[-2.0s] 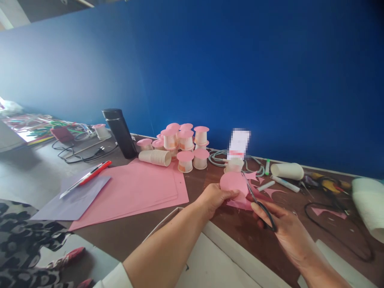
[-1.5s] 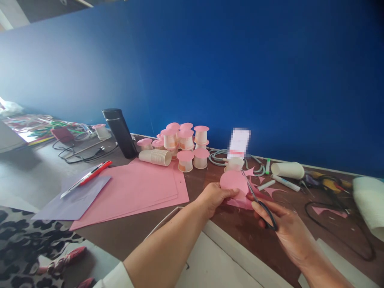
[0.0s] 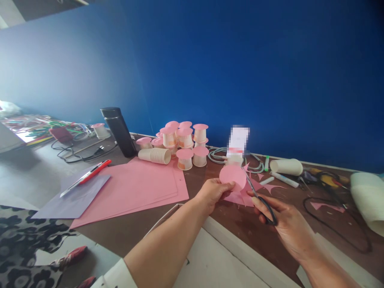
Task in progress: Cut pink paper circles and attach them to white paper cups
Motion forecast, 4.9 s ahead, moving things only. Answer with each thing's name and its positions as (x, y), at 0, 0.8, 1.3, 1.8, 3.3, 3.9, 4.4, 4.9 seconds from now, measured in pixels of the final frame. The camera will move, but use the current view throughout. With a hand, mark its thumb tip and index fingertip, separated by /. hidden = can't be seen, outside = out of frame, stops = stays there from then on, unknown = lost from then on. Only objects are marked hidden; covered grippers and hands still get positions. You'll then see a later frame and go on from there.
black-handled scissors: (256, 196) (253, 197) (253, 198) (254, 198) (253, 197) (254, 196) (264, 191) (273, 190)
left hand: (239, 181)/(231, 187) (235, 176)/(231, 179) (234, 181)/(233, 183) (236, 181)/(234, 184) (236, 178)/(231, 182) (237, 179)/(231, 182) (242, 185)/(238, 182) (241, 187)/(238, 183)
right hand: (253, 199)/(247, 197) (249, 200)/(244, 197) (249, 200)/(245, 194) (249, 201)/(245, 196) (249, 201)/(244, 200) (251, 200)/(245, 197) (259, 193)/(257, 195) (263, 193)/(261, 184)

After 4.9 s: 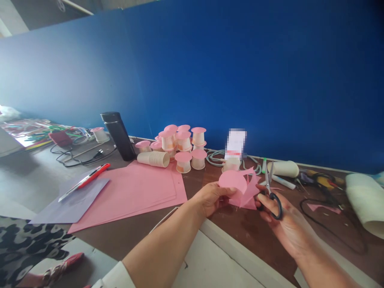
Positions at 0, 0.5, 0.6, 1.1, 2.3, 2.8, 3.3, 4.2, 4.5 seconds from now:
black-handled scissors: (269, 192) (257, 181) (253, 178) (250, 181) (239, 190) stops
pink paper circle: (232, 182) (231, 177) (230, 177) (228, 179) (219, 173) (220, 175) stops
left hand: (238, 189)/(235, 185) (234, 185)/(231, 184) (234, 185)/(231, 184) (232, 178)/(231, 178) (219, 168)/(219, 170) (222, 170)/(219, 171) stops
right hand: (259, 195)/(257, 186) (244, 187)/(247, 176) (240, 185)/(243, 174) (238, 186)/(241, 176) (237, 192)/(230, 189) (235, 193)/(233, 200) (234, 195)/(231, 191) stops

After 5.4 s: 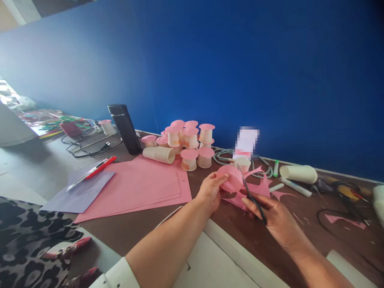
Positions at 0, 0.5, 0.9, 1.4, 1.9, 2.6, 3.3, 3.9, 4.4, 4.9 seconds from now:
black-handled scissors: (249, 194) (248, 194) (248, 193) (248, 194) (248, 193) (248, 194) (257, 190) (267, 189) (267, 190) (261, 191)
pink paper circle: (230, 178) (230, 178) (230, 178) (229, 178) (229, 178) (230, 178) (230, 177) (239, 183) (241, 186) (234, 174)
left hand: (231, 174)/(225, 174) (231, 174)/(225, 175) (231, 174)/(225, 175) (231, 174)/(224, 175) (231, 174)/(224, 175) (231, 173)/(224, 174) (231, 172)/(224, 174) (240, 181)/(234, 180) (245, 188)/(243, 185) (236, 177)/(230, 178)
right hand: (243, 199)/(238, 192) (243, 201)/(238, 194) (242, 200)/(239, 194) (243, 200)/(239, 198) (242, 200)/(238, 197) (242, 201)/(239, 196) (247, 195)/(247, 186) (253, 194)/(254, 179) (253, 194)/(254, 180) (248, 197)/(249, 182)

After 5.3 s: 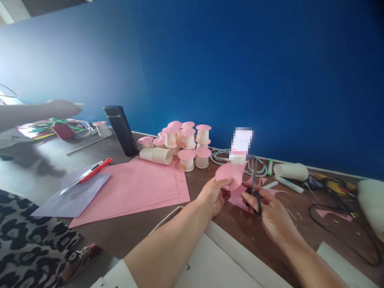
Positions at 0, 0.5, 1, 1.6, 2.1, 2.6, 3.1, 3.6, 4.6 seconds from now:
right hand: (242, 194)/(242, 182) (240, 195)/(240, 184) (244, 193)/(241, 188) (245, 194)/(238, 196) (242, 197)/(237, 190) (240, 200)/(236, 193) (240, 199)/(236, 191) stops

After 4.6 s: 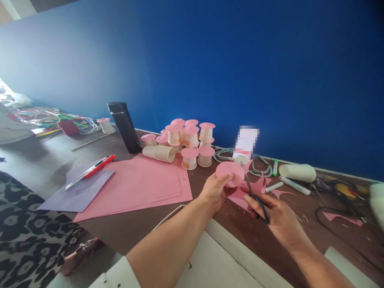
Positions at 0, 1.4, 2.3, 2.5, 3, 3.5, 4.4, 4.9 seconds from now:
black-handled scissors: (251, 193) (252, 193) (254, 191) (253, 191) (251, 193) (251, 193) (269, 189) (258, 192)
pink paper circle: (230, 174) (230, 174) (229, 170) (229, 170) (229, 170) (229, 170) (248, 189) (242, 180)
left hand: (236, 172)/(232, 172) (237, 172)/(231, 172) (232, 170)/(228, 171) (233, 170)/(229, 171) (232, 169)/(227, 173) (231, 170)/(228, 173) (255, 190)/(251, 187) (243, 178)/(240, 176)
right hand: (244, 200)/(241, 190) (244, 197)/(241, 188) (246, 194)/(243, 188) (246, 194)/(242, 188) (243, 199)/(239, 190) (244, 196)/(240, 191) (255, 192)/(255, 179) (245, 196)/(245, 184)

